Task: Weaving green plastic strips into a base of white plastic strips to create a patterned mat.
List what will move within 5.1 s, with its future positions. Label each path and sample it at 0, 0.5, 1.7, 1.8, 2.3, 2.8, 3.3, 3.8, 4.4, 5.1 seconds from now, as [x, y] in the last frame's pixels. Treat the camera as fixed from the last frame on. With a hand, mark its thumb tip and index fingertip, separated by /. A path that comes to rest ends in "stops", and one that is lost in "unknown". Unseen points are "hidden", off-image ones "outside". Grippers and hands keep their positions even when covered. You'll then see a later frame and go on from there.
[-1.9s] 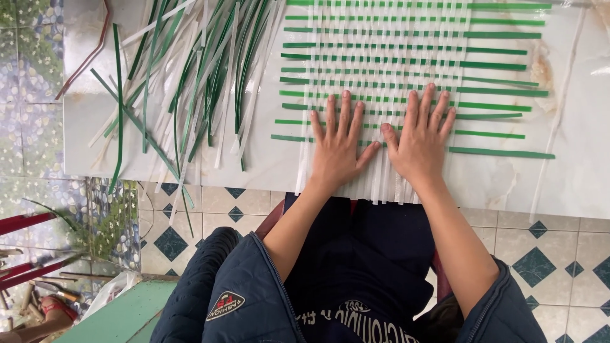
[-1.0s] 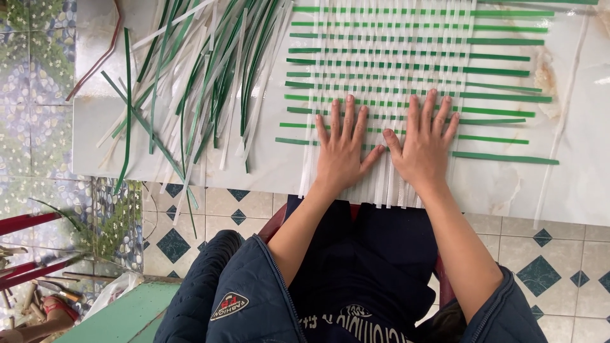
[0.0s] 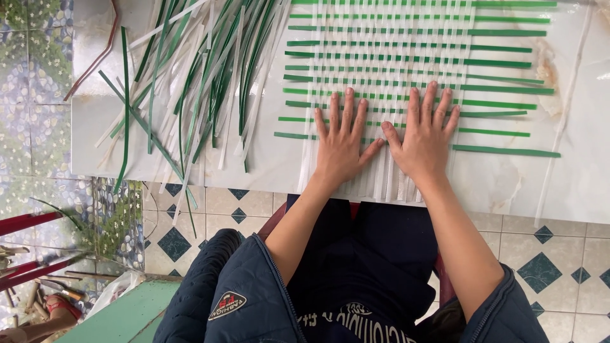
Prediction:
left hand: [385, 142]/[365, 100] [385, 141]/[365, 100] [379, 189]/[369, 150] [380, 189]/[370, 150] [408, 189]/[397, 145] [424, 194]/[424, 148] [415, 189]/[424, 147] [412, 189]/[423, 146] [413, 189]/[424, 146] [425, 190]/[425, 146]
right hand: [383, 123]/[415, 89] [384, 122]/[413, 92] [388, 172]/[419, 141] [393, 172]/[425, 140] [474, 223]/[454, 224] [429, 224]/[440, 202] [412, 230]/[427, 207] [408, 230]/[427, 206] [408, 227]/[427, 203] [414, 227]/[425, 200]

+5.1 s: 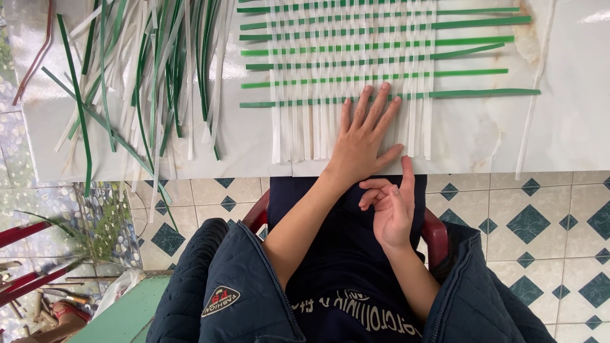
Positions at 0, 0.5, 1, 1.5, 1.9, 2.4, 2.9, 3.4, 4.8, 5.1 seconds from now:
left hand: [405, 147]/[399, 98] [399, 147]/[399, 99] [401, 144]/[398, 99] [398, 146]/[397, 100] [398, 145]/[396, 100] [398, 144]/[397, 99] [397, 142]/[397, 99] [395, 141]/[397, 98] [396, 140]/[404, 102] [397, 142]/[409, 115]
right hand: [395, 186]/[405, 157] [406, 191]/[405, 157] [403, 180]/[406, 149] [401, 152]/[405, 148] [401, 151]/[403, 155] [402, 152]/[403, 159] [402, 154]/[403, 160] [399, 161]/[398, 163] [399, 157]/[393, 165] [401, 156]/[395, 164]

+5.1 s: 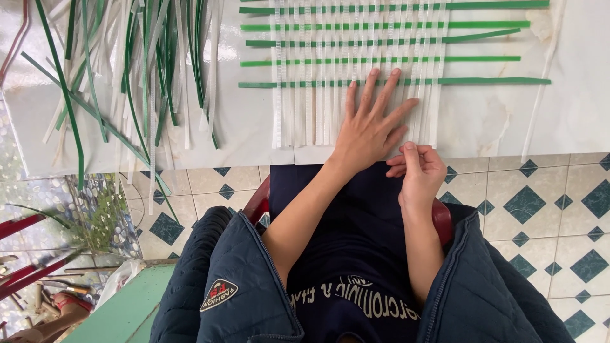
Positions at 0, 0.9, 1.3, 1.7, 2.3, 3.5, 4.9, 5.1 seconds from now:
right hand: [409, 142]/[402, 150] [412, 144]/[402, 147] [411, 145]/[402, 149] [412, 147]/[403, 152] [414, 144]/[402, 150] [418, 149]/[404, 157] [483, 135]/[484, 123] [450, 93]/[465, 76]

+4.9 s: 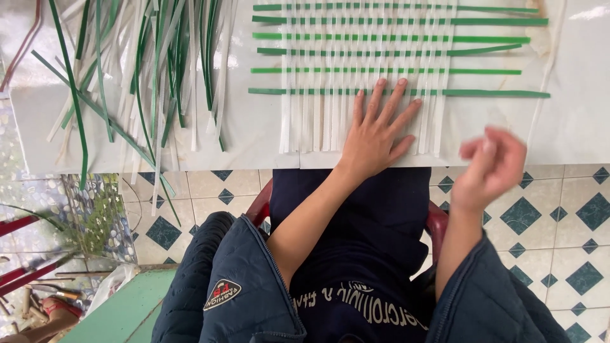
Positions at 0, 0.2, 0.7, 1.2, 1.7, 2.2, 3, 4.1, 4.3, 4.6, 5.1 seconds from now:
green and white woven mat: [368, 28] [368, 28] [368, 28] [368, 28] [368, 28] [366, 22] [368, 22] [369, 16] [368, 14] [377, 2] [369, 20]
left hand: [414, 135]/[421, 100] [414, 136]/[422, 99] [413, 137]/[423, 99] [402, 123]/[394, 75] [256, 38]/[257, 23] [248, 32]/[258, 22] [247, 21]/[259, 13] [245, 29]/[263, 6] [239, 38]/[259, 7] [238, 39]/[256, 2] [332, 38]/[303, 8]
right hand: [487, 141]/[487, 130] [454, 101]/[469, 85] [438, 108]/[448, 97] [457, 103]/[463, 94] [495, 34]/[505, 13] [493, 21]/[495, 9] [488, 24]/[486, 12] [534, 4]/outside [549, 4]/outside [564, 1]/outside [445, 17]/outside

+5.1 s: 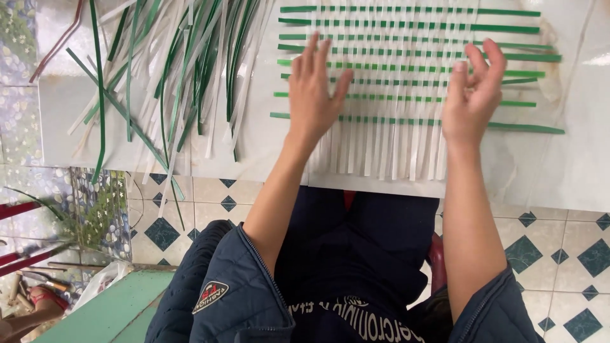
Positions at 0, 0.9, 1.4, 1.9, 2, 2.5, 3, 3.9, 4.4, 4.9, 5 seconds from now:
left hand: [352, 70]/[328, 40] [378, 67]/[356, 27] [379, 70]/[354, 29] [377, 71]/[355, 29] [378, 73]/[355, 30] [302, 112]/[289, 92] [249, 95]/[226, 76] [225, 91]/[227, 90] [218, 89]/[220, 97] [155, 127]/[155, 117] [156, 138]/[154, 130]
right hand: [460, 63]/[481, 42] [387, 54]/[433, 18] [388, 62]/[427, 27] [387, 64]/[417, 29] stops

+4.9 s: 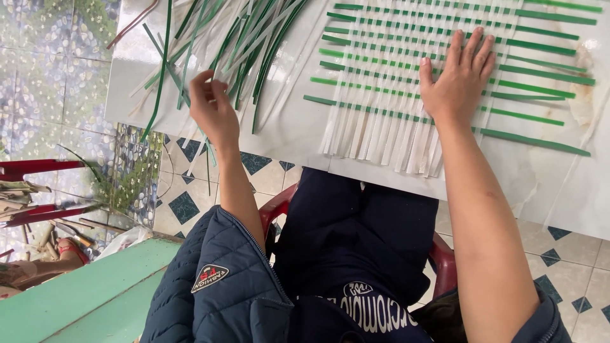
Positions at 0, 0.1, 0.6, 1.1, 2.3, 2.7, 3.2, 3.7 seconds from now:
white plastic strip: [295, 57] [295, 57] [295, 57] [295, 57] [268, 36] [358, 32] [550, 63] [519, 61]
left hand: [213, 83]/[215, 75] [212, 92]/[212, 85] [254, 112]/[255, 108] [198, 99]/[199, 94] [265, 93]/[265, 88] [340, 108]/[339, 105] [419, 170]/[422, 166] [409, 205]/[415, 203]
right hand: [426, 58]/[459, 30] [425, 58]/[459, 30] [426, 59]/[457, 32] [425, 58]/[455, 32] [425, 59]/[456, 33] [446, 71]/[444, 60] [480, 127]/[477, 130] [519, 70]/[518, 74]

